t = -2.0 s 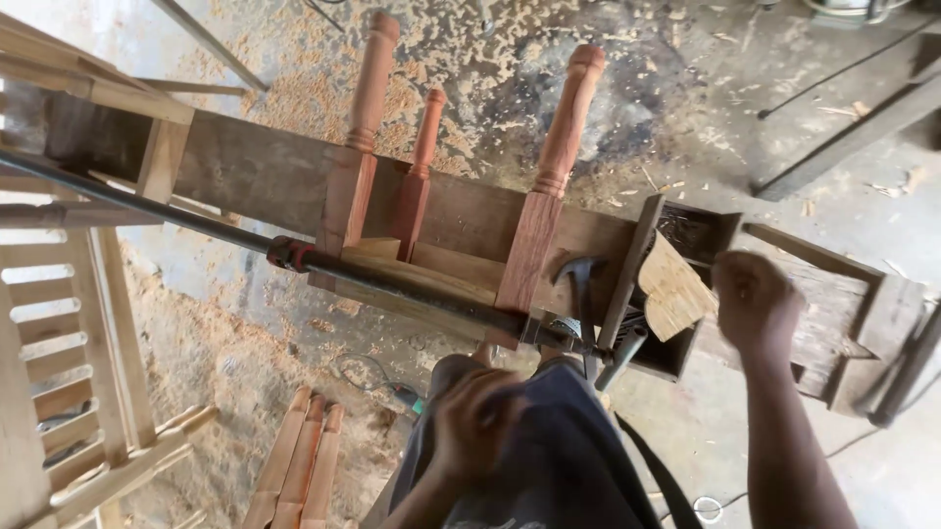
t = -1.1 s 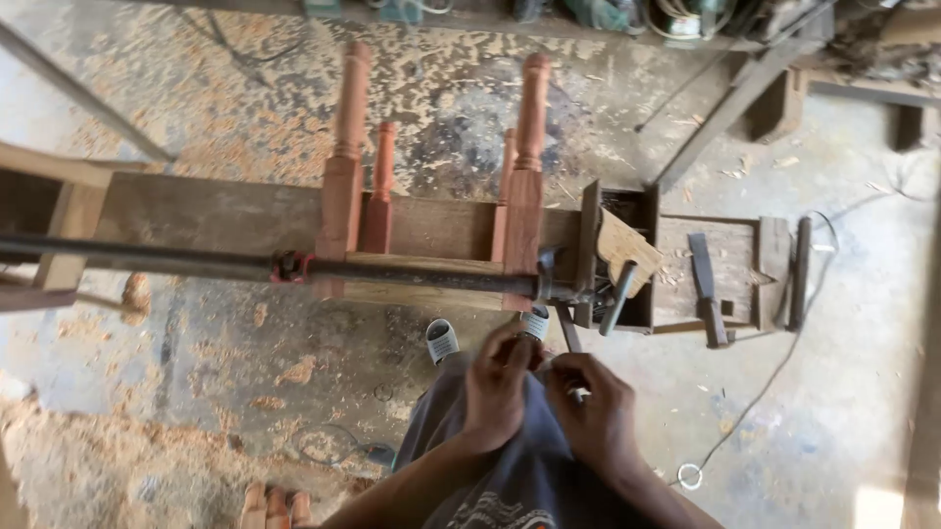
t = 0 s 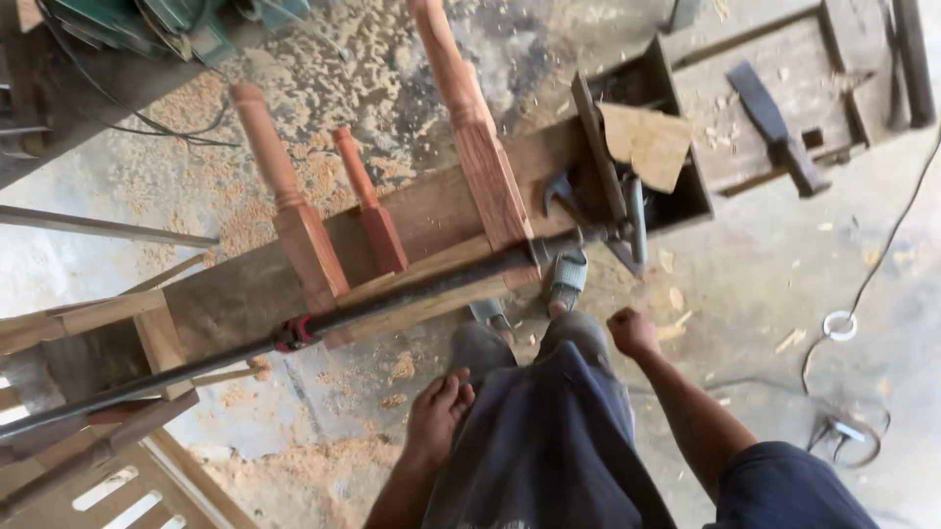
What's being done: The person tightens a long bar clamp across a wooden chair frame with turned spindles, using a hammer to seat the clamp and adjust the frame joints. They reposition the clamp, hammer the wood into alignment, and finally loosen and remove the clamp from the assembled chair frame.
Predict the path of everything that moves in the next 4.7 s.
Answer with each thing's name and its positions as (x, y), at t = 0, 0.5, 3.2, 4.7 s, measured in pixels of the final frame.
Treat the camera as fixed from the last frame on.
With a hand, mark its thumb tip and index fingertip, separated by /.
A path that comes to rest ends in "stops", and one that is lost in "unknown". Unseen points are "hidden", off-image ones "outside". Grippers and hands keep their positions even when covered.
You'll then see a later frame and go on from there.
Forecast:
claw hammer: (588, 223) (588, 223) (572, 443) (468, 401)
left hand: (449, 379)/(464, 374) (379, 392)/(384, 386) (494, 217)/(485, 205) (524, 208)/(530, 178)
right hand: (608, 320)/(614, 319) (599, 262)/(622, 240) (543, 438)/(536, 434) (467, 388)/(452, 385)

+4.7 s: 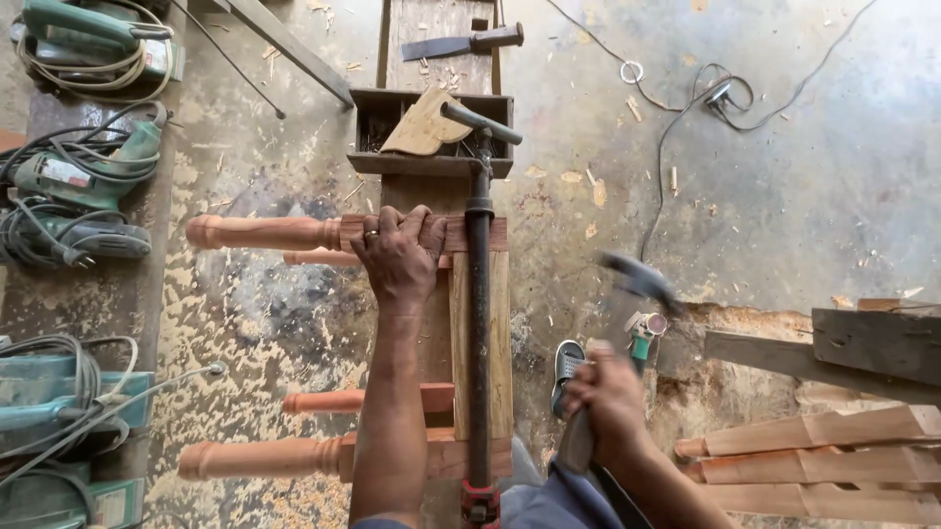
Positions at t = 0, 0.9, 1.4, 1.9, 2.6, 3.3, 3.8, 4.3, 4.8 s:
claw hammer: (613, 332) (642, 477) (725, 501) (722, 480) (770, 380) (718, 407) (681, 283) (644, 239) (616, 225)
left hand: (444, 220)/(419, 210) (447, 220)/(413, 208) (454, 220)/(421, 207) (452, 220)/(419, 207) (450, 218)/(418, 205) (367, 221)/(381, 206) (417, 251)/(412, 249) (438, 249)/(433, 236) (451, 233)/(448, 229)
right hand: (598, 339)/(591, 355) (633, 498)/(629, 522) (703, 492)/(686, 506) (704, 489)/(683, 495) (759, 368)/(745, 375) (710, 416)/(708, 421) (690, 309)/(697, 314) (660, 274)/(666, 278) (634, 269)/(644, 266)

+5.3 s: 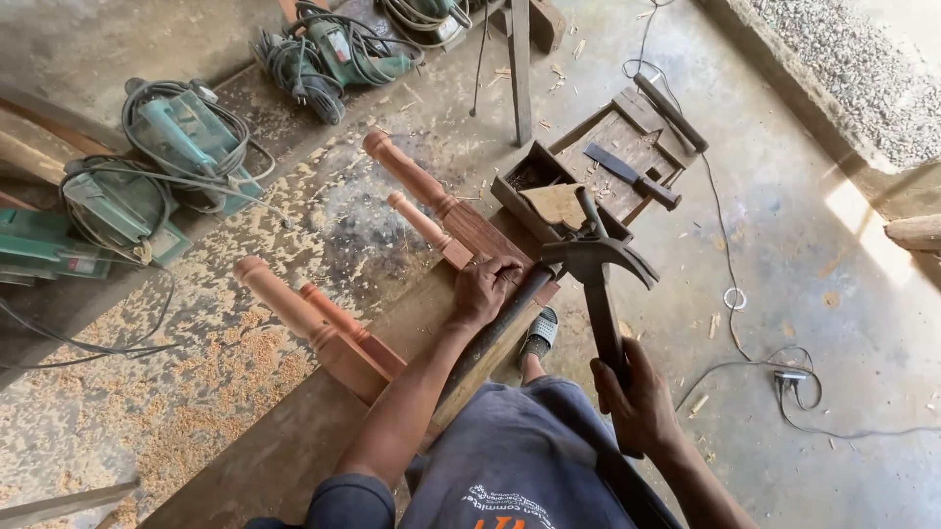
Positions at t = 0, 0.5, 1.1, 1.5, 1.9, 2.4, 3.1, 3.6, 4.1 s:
claw hammer: (606, 326) (577, 296) (558, 294) (593, 280) (654, 237) (674, 264) (568, 281) (599, 284) (629, 280)
left hand: (516, 269)/(516, 263) (512, 271)/(517, 262) (513, 268)/(519, 260) (487, 234)/(485, 219) stops
right hand: (597, 364)/(604, 356) (576, 338)/(591, 315) (574, 326)/(581, 307) (587, 319)/(600, 304) (615, 292)/(633, 281) (604, 298)/(621, 292) (580, 322)/(592, 315) (592, 317)/(608, 303) (596, 314)/(610, 314)

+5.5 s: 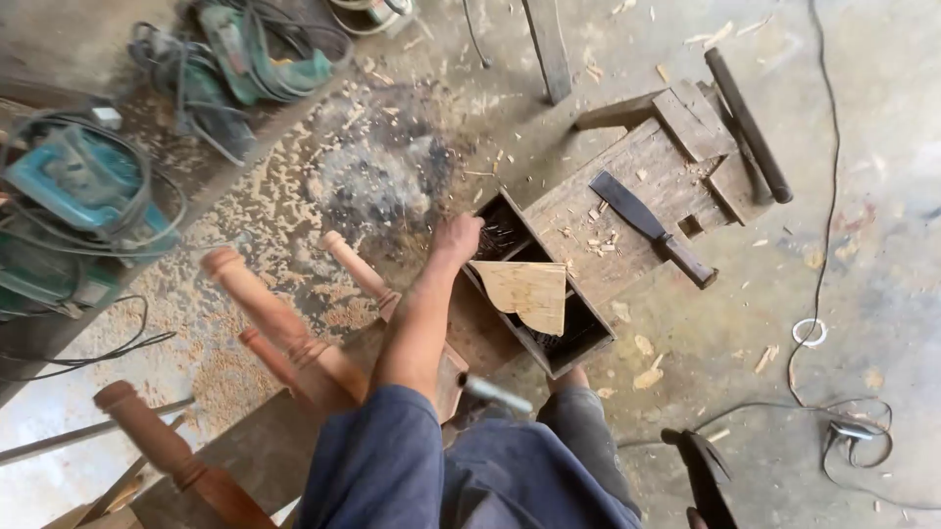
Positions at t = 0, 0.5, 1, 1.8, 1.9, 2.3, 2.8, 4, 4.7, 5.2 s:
claw hammer: hidden (735, 444) (604, 494) outside outside outside outside outside outside outside
left hand: (475, 228)/(478, 229) (485, 232)/(492, 225) (176, 521)/(169, 516) outside outside outside outside outside outside outside

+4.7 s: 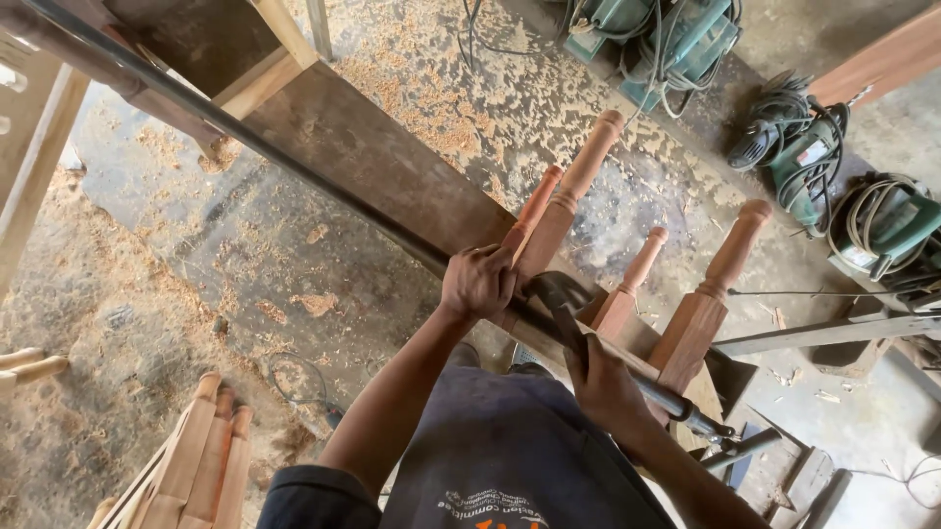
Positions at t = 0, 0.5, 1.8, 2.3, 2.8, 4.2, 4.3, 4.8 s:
claw hammer: (570, 329) (574, 321) outside outside outside (775, 514) (749, 495) (609, 400)
left hand: (509, 268)/(502, 267) (508, 268)/(500, 269) (671, 453)/(666, 450) (850, 424)/(843, 420) (685, 351)/(677, 349) (539, 367)/(534, 356) (514, 352)/(510, 341) (501, 327)/(503, 321)
right hand: (579, 353)/(590, 359) (574, 346)/(586, 349) outside outside outside outside (730, 521)/(722, 526) (604, 431)/(622, 427)

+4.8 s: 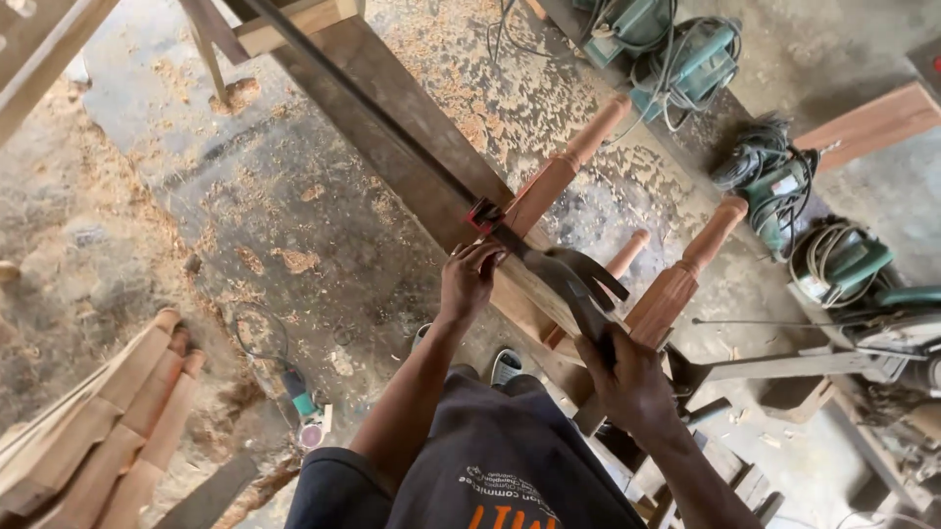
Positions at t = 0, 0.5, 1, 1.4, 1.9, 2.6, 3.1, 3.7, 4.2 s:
claw hammer: (591, 316) (561, 279) (568, 276) (593, 278) (594, 288) (596, 279) (601, 309) (550, 284) (556, 291)
left hand: (497, 253)/(500, 246) (501, 255)/(503, 245) (498, 258)/(504, 248) (463, 206)/(438, 205) (477, 185)/(469, 190) stops
right hand: (582, 342)/(599, 345) (562, 299)/(576, 294) (561, 298)/(574, 298) (576, 308)/(586, 294) (570, 311)/(576, 298) (577, 309)/(582, 309) (570, 321)/(582, 317) (553, 309)/(563, 300) (556, 313)/(563, 283)

